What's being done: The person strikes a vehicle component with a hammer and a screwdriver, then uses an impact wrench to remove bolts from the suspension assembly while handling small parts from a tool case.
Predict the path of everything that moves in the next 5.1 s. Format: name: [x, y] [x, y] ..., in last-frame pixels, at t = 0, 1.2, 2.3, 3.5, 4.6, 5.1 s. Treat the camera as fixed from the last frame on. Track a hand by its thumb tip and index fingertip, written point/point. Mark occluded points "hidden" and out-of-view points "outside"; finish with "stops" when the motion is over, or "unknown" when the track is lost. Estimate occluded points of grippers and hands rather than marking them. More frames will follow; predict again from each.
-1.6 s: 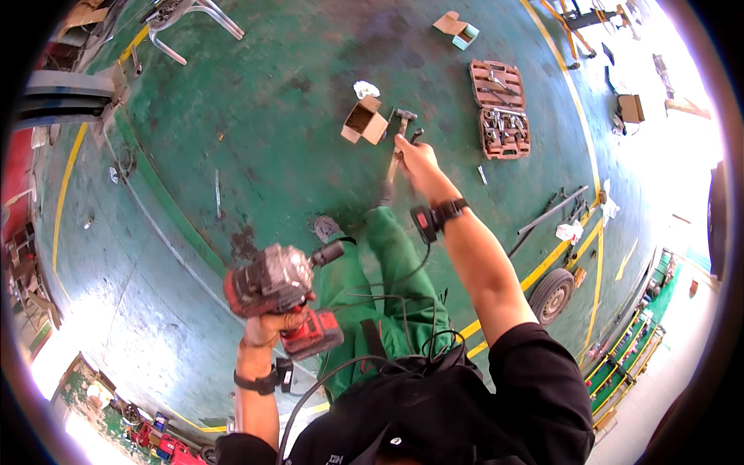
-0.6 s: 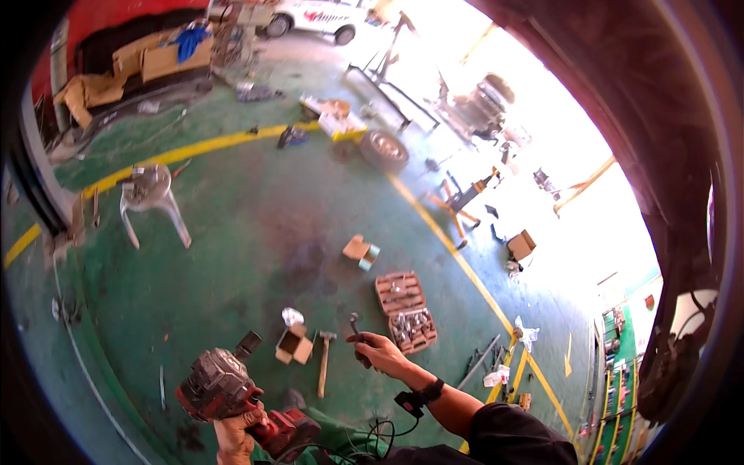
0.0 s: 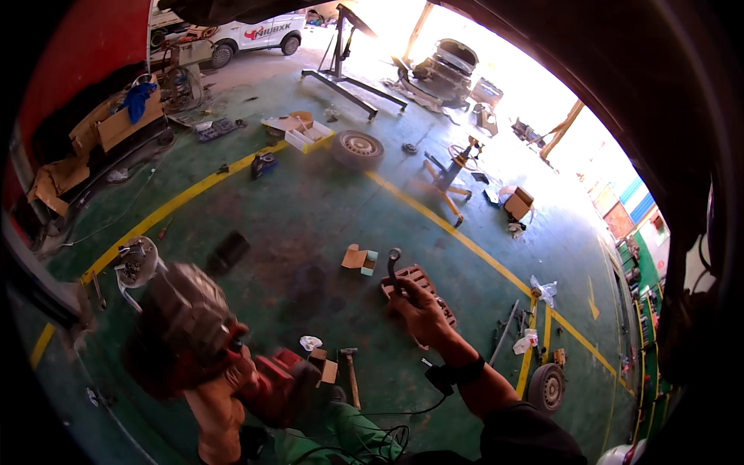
red cordless impact wrench: [203, 343] [279, 108] [384, 210] [380, 229] [411, 235] [411, 236]
metal ring wrench: [394, 276] [339, 117] [333, 188] outside hidden hidden
left hand: [248, 356]/[223, 325] [321, 144]/[294, 122] [334, 203]/[331, 201] outside outside outside
right hand: [392, 295]/[384, 278] [324, 198]/[341, 129] [385, 247]/[346, 220] [368, 230]/[354, 219] [400, 237]/[385, 229] [402, 240]/[387, 230]

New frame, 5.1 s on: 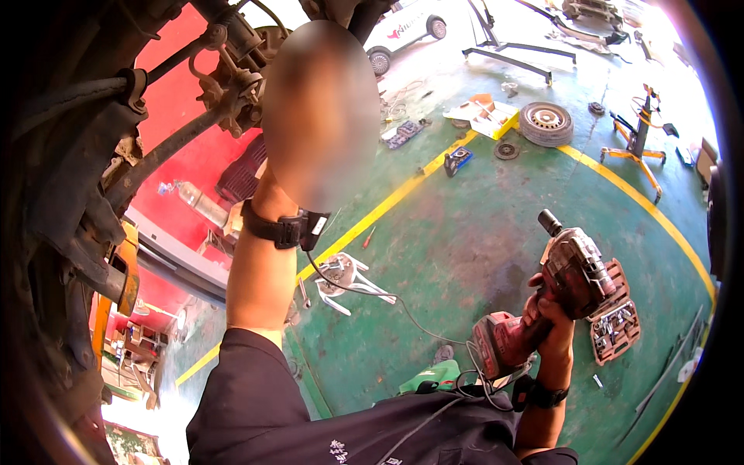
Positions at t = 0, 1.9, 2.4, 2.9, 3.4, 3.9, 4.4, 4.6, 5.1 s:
red cordless impact wrench: [560, 293] [584, 286] [540, 138] [481, 59] [441, 25] [468, 43] [479, 45] stops
metal ring wrench: hidden hidden [268, 90] [257, 119] [246, 131] [249, 126] [247, 127] [246, 126] [243, 133]
left hand: [321, 37]/[338, 78] [302, 52]/[280, 80] [312, 94]/[305, 119] [302, 115]/[299, 128] [294, 123]/[296, 136] [294, 119]/[296, 133] [290, 119]/[292, 134] [291, 121]/[291, 135] [288, 127]/[285, 137]
right hand: [546, 301]/[539, 281] [575, 296]/[564, 282] [549, 162]/[513, 159] [478, 58]/[462, 65] [462, 51]/[444, 50] [475, 49]/[446, 50] [480, 53]/[470, 57] [481, 51]/[474, 54] [482, 52]/[477, 57]

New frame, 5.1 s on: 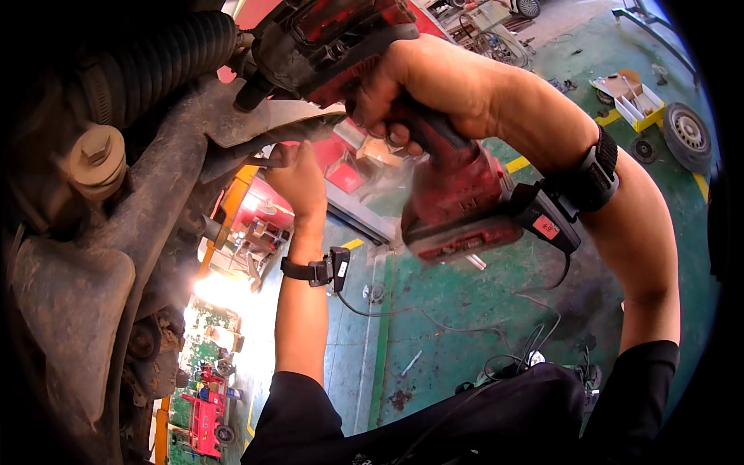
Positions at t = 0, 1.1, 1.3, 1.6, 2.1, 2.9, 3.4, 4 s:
red cordless impact wrench: [384, 93] [488, 186] [509, 230] [508, 265] [487, 337] [536, 410] [565, 421] [577, 396]
metal ring wrench: [260, 163] [256, 159] [255, 172] [396, 231] [440, 305] [484, 375] [498, 400] hidden
left hand: [302, 145]/[292, 160] [266, 142]/[286, 162] [266, 152]/[293, 161] [402, 249]/[430, 232] [449, 316]/[458, 315] [485, 385]/[486, 383] [495, 406]/[495, 406] [533, 409]/[538, 404]
right hand: [368, 117]/[368, 121] [478, 242]/[464, 213] [494, 273]/[482, 242] [496, 302]/[493, 275] [489, 354]/[490, 329] [535, 422]/[536, 416] [552, 425]/[558, 422] [571, 399]/[579, 403]

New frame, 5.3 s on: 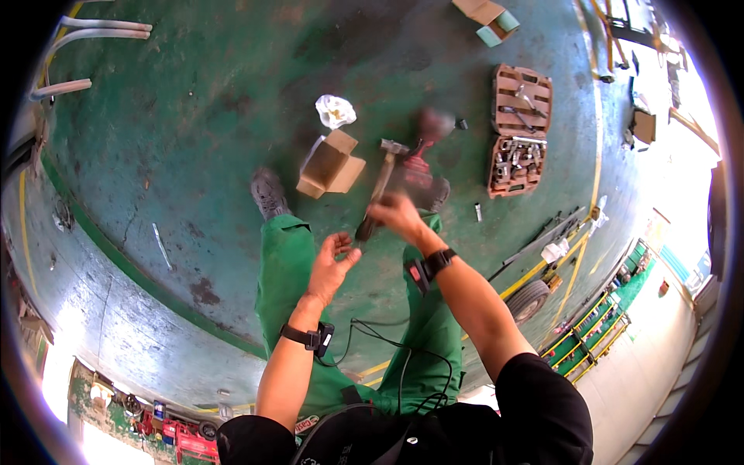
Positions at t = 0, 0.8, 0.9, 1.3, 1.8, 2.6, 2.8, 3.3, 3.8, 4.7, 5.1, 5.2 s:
wooden-handled hammer: [382, 183] [369, 192] [385, 194] [566, 276] hidden hidden hidden hidden hidden hidden hidden hidden
black-handled screwdriver: [367, 226] [317, 234] [319, 259] outside outside outside outside outside outside hidden hidden hidden
left hand: [357, 251]/[350, 240] [327, 249]/[327, 244] [328, 272]/[326, 264] [366, 426]/[355, 428] outside outside outside outside outside unknown
right hand: [371, 209]/[371, 209] [369, 178]/[369, 183] [378, 186]/[375, 192] [532, 317]/[533, 294] unknown

